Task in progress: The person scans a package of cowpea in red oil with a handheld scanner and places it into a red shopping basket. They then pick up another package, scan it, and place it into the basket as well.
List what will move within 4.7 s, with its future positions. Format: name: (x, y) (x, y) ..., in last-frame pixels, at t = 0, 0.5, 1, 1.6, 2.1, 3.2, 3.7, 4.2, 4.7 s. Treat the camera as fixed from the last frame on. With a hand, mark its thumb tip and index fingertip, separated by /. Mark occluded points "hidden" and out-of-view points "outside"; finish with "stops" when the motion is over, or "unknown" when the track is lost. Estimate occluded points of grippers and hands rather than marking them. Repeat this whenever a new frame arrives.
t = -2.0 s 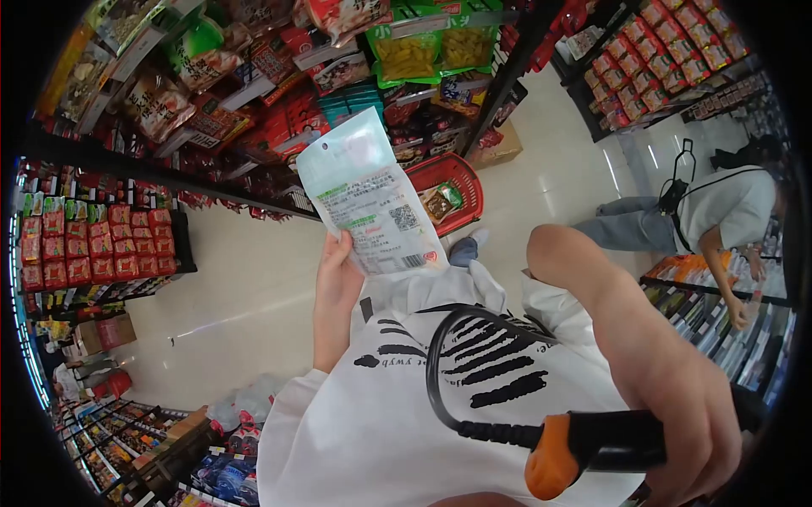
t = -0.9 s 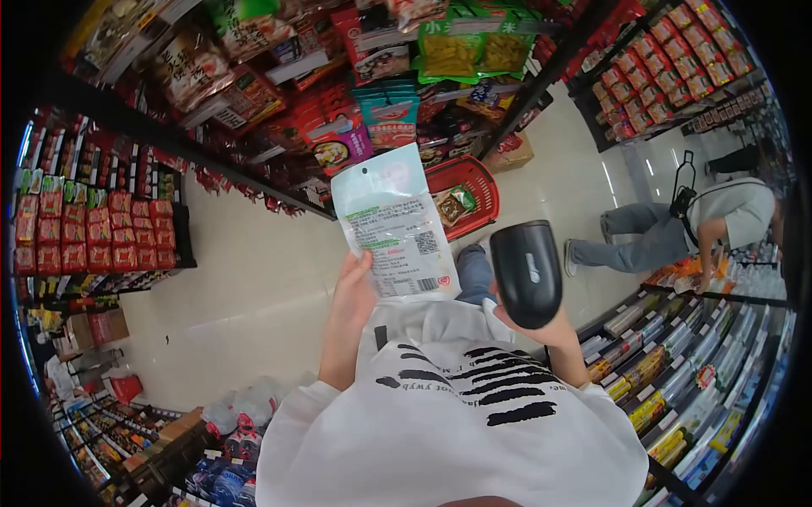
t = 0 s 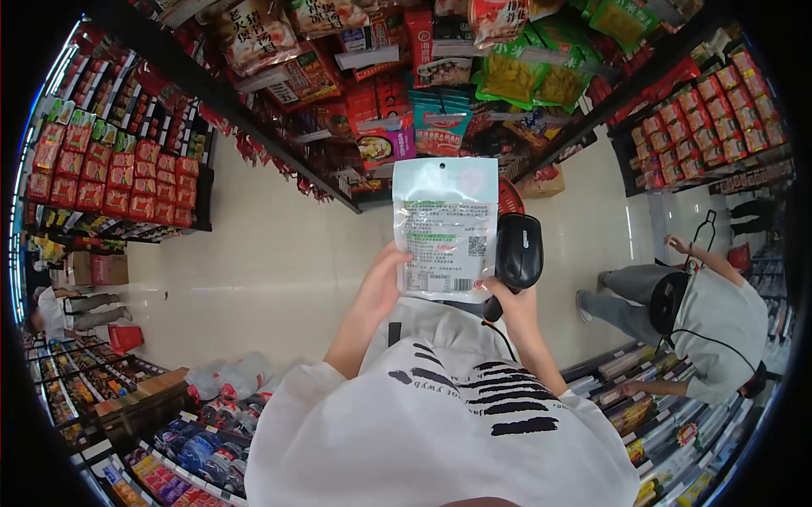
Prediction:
green-topped cowpea in red oil package: (445, 229) (423, 227) (411, 219) (338, 248) (354, 258) (314, 257) (372, 235) (394, 214) (392, 265)
black and orange handheld barcode scanner: (518, 252) (497, 239) (493, 241) (459, 251) (432, 250) (415, 278) (447, 241) (472, 226) (453, 209)
left hand: (407, 256)/(419, 238) (388, 255)/(400, 236) (377, 253)/(388, 228) (357, 248)/(368, 277) (351, 261)/(365, 258) (339, 253)/(353, 271) (338, 249)/(354, 232) (358, 251)/(360, 227) (346, 271)/(351, 263)
right hand: (484, 284)/(498, 259) (466, 269)/(478, 250) (459, 272)/(470, 249) (435, 296)/(432, 263) (413, 300)/(403, 251) (403, 328)/(384, 279) (419, 280)/(426, 243) (438, 260)/(449, 236) (427, 237)/(432, 212)

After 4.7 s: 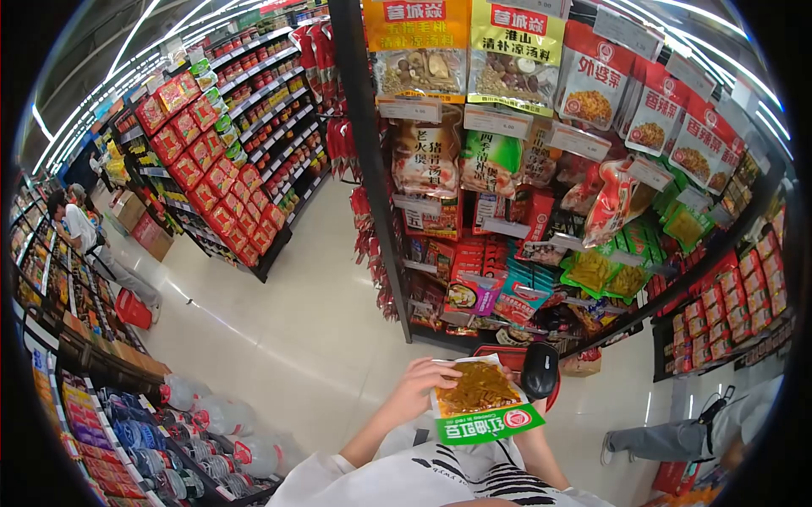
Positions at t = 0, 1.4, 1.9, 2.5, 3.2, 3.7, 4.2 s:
green-topped cowpea in red oil package: (482, 398) (474, 366) (446, 392) (591, 413) (633, 402) (624, 404) (636, 398)
black and orange handheld barcode scanner: (539, 370) (529, 376) (513, 382) (633, 407) (655, 397) (648, 395) (663, 393)
left hand: (445, 391)/(455, 387) (444, 384)/(440, 364) (445, 391)/(474, 393) (583, 409)/(591, 430) (633, 376)/(635, 387) (621, 394)/(614, 393) (627, 391)/(618, 393)
right hand: (515, 385)/(521, 368) (501, 395)/(512, 371) (488, 405)/(492, 388) (617, 419)/(617, 416) (643, 404)/(646, 395) (637, 405)/(641, 392) (655, 402)/(653, 394)

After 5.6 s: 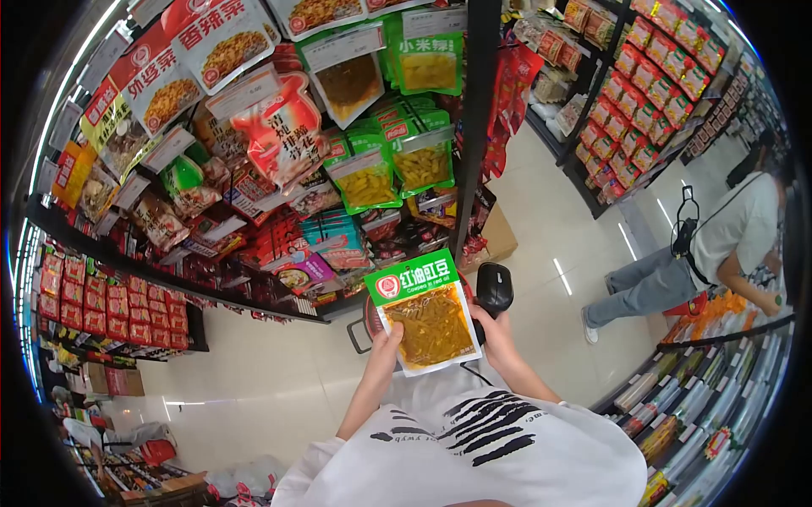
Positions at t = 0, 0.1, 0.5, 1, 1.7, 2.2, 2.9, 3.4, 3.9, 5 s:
green-topped cowpea in red oil package: (425, 313) (423, 315) (403, 320) (393, 348) (399, 363) (391, 374) (374, 361) (358, 370) (348, 363) (289, 347)
black and orange handheld barcode scanner: (494, 289) (491, 289) (462, 293) (433, 315) (412, 330) (402, 330) (421, 318) (415, 314) (405, 319) (366, 333)
left hand: (398, 325)/(411, 322) (396, 326)/(408, 323) (375, 329)/(388, 322) (376, 344)/(375, 327) (395, 357)/(396, 343) (397, 367)/(406, 354) (369, 381)/(375, 365) (345, 399)/(324, 378) (321, 394)/(321, 374) (259, 366)/(277, 348)
right hand: (472, 308)/(472, 301) (469, 309)/(470, 302) (438, 322)/(446, 301) (423, 344)/(420, 328) (401, 354)/(402, 345) (391, 364)/(396, 346) (408, 340)/(410, 333) (402, 333)/(405, 323) (394, 340)/(396, 328) (356, 353)/(359, 343)

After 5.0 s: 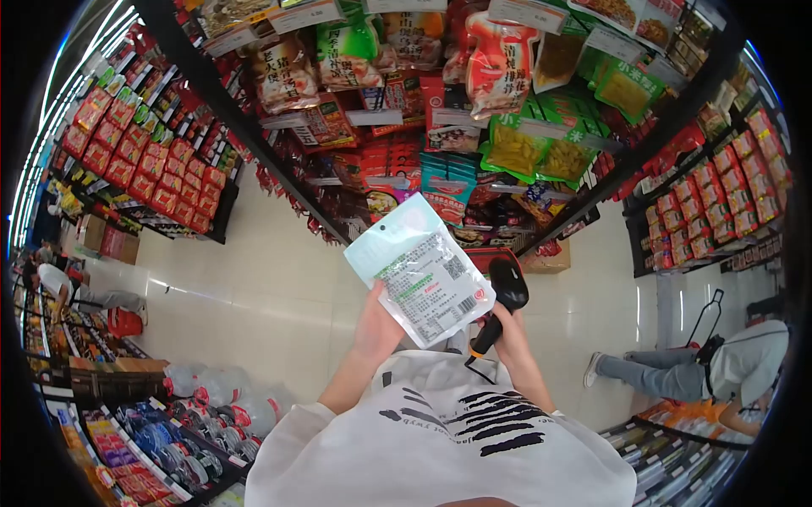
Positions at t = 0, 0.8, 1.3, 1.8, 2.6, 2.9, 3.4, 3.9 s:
green-topped cowpea in red oil package: (420, 271) (445, 244) (442, 257) (466, 259) (533, 319) (512, 340) (517, 333) (485, 329)
black and orange handheld barcode scanner: (507, 285) (552, 300) (517, 335) (527, 333) (568, 348) (547, 340) (554, 335) (540, 304)
left hand: (380, 281)/(404, 268) (425, 265)/(425, 246) (439, 284)/(431, 268) (459, 292)/(448, 273) (529, 301)/(540, 317) (509, 332)/(526, 347) (521, 328)/(534, 335) (471, 334)/(476, 327)
right hand: (492, 302)/(490, 293) (531, 320)/(529, 298) (511, 372)/(511, 335) (522, 367)/(521, 329) (548, 364)/(565, 342) (526, 351)/(552, 333) (525, 342)/(556, 329) (516, 330)/(529, 308)

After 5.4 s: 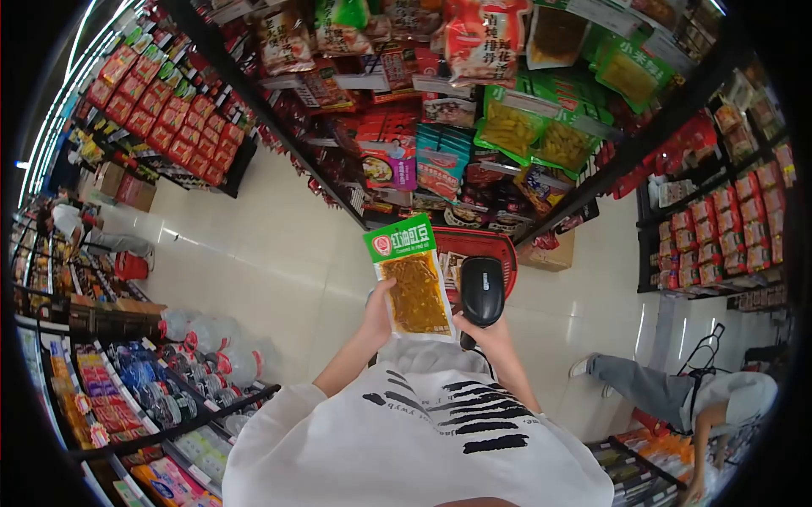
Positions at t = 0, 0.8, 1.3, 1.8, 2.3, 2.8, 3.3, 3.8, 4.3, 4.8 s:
green-topped cowpea in red oil package: (412, 281) (361, 160) (381, 127) (482, 66) (582, 22) (580, 21) (562, 29) (566, 21) (566, 21) hidden
black and orange handheld barcode scanner: (481, 292) (514, 162) (603, 22) (638, 14) (656, 17) (654, 16) (678, 115) (600, 302) (588, 327) (588, 333)
left hand: (392, 280)/(404, 273) (340, 171)/(357, 169) (366, 150)/(374, 157) (467, 90)/(467, 97) (555, 43)/(549, 65) (554, 32)/(557, 54) (548, 20)/(544, 26) (573, 69)/(546, 30) (575, 60)/(575, 36) (554, 190)/(562, 181)
right hand: (456, 317)/(467, 298) (482, 189)/(492, 156) (586, 18)/(589, 14) (616, 22)/(614, 12) (634, 32)/(631, 18) (634, 31)/(628, 16) (646, 129)/(656, 97) (578, 294)/(589, 291) (564, 319)/(577, 313) (583, 334)/(574, 329)

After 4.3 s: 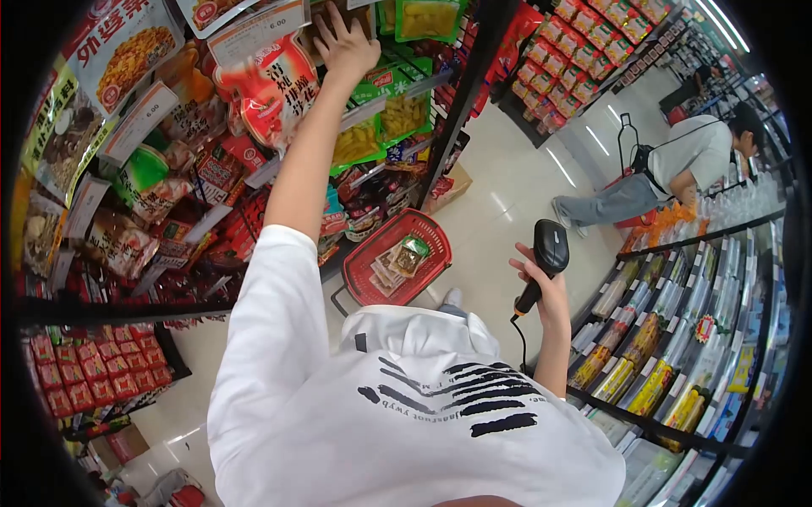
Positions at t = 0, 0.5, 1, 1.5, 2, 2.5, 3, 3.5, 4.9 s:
black and orange handheld barcode scanner: (549, 250) (547, 241) (529, 237) (500, 255) (485, 295) (476, 280) (441, 274) (434, 260) (507, 214)
green-topped cowpea in red oil package: (409, 256) (409, 256) (409, 256) (409, 256) (409, 256) (409, 256) (409, 256) (409, 256) (394, 272)
left hand: (367, 40)/(353, 17) (437, 172)/(436, 159) (386, 303)/(385, 306) (353, 300)/(356, 303) (332, 440)/(328, 439) (350, 426)/(348, 428) (381, 290)/(381, 289) (404, 263)/(399, 257) (397, 278)/(389, 273)
right hand: (529, 263)/(531, 245) (544, 247)/(533, 247) (530, 241)/(523, 244) (502, 248)/(489, 252) (486, 294)/(481, 299) (477, 281)/(473, 283) (442, 278)/(438, 281) (437, 269)/(433, 270) (511, 230)/(504, 232)

